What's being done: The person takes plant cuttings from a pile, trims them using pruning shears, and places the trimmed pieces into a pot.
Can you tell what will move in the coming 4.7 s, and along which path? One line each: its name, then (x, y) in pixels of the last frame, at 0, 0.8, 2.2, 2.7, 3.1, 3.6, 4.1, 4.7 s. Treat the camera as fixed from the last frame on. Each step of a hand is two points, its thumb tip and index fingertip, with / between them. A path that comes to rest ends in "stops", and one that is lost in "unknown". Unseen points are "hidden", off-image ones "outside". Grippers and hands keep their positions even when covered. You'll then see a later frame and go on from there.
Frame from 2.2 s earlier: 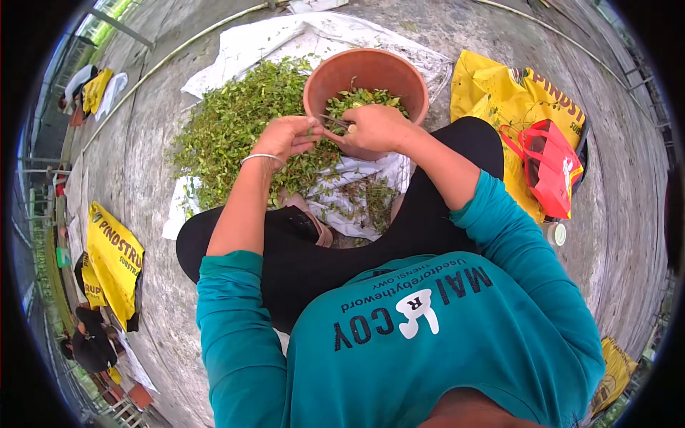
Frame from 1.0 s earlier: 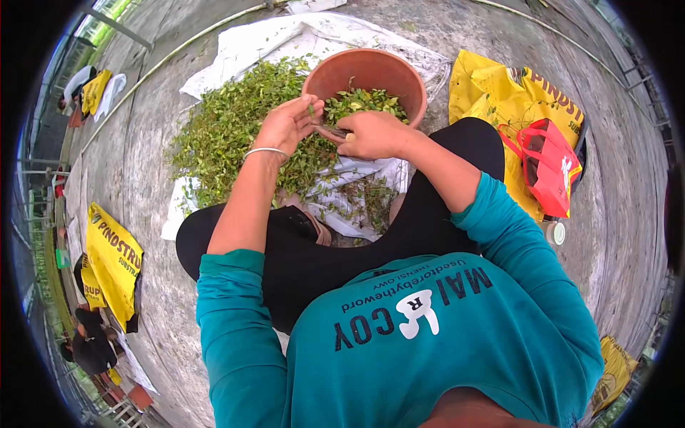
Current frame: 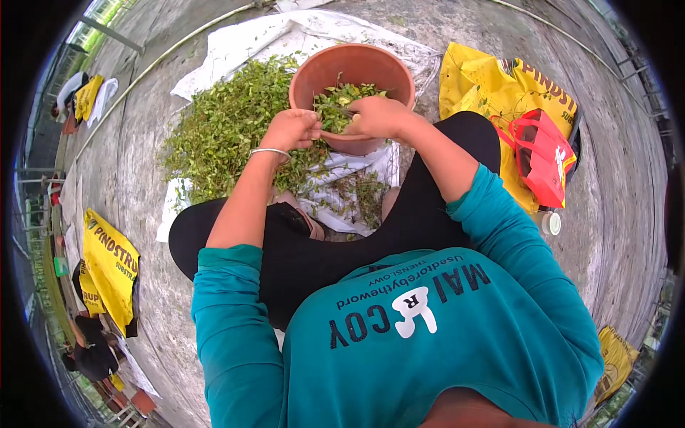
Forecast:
pruning shears with tan handles: (351, 114) (328, 135) (345, 126) (336, 135) (354, 114) (335, 128) (325, 136) (323, 137)
small green plant cutting: (321, 118) (306, 124) (316, 122) (323, 120) (338, 129) (323, 129) (290, 126) (293, 124)
left hand: (314, 116)/(318, 121) (292, 105)/(300, 106) (300, 103)/(308, 104) (309, 100)/(318, 103) (331, 127)/(334, 128) (315, 125)/(320, 127) (276, 120)/(286, 121) (288, 115)/(293, 117)
right hand: (354, 128)/(361, 121) (338, 149)/(346, 142) (354, 139)/(363, 133) (343, 147)/(354, 140) (353, 125)/(366, 121) (341, 140)/(352, 135) (329, 145)/(338, 137) (329, 151)/(338, 141)

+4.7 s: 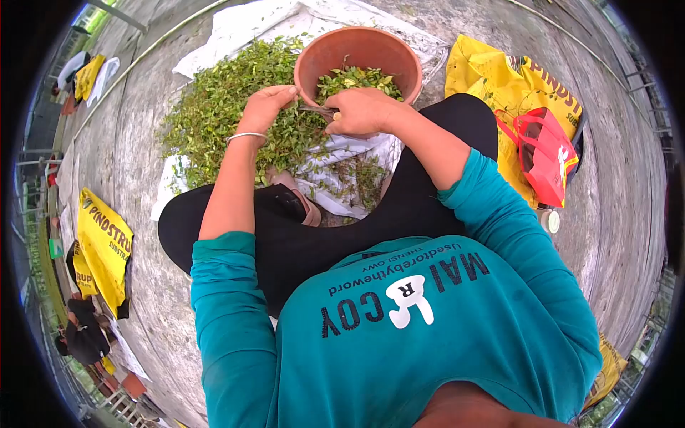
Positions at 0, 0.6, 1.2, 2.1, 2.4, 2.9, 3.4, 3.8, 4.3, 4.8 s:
pruning shears with tan handles: (327, 113) (331, 161) (338, 138) (322, 166) (302, 188) (282, 199) (341, 236) (369, 216) (407, 73) (382, 74)
left hand: (293, 90)/(298, 92) (316, 72)/(316, 64) (515, 346)/(554, 318) (597, 325)/(609, 314) (609, 354)/(621, 340) (498, 369)/(519, 334) (375, 351)/(400, 327) (342, 331)/(359, 325) (199, 146)/(209, 143) (244, 119)/(245, 129)
right hand: (333, 128)/(343, 119) (344, 168)/(349, 159) (354, 152)/(346, 138) (338, 177)/(333, 158) (322, 198)/(317, 179) (290, 225)/(281, 206) (339, 251)/(326, 232) (365, 248)/(341, 179) (419, 64)/(392, 49) (387, 85)/(369, 69)

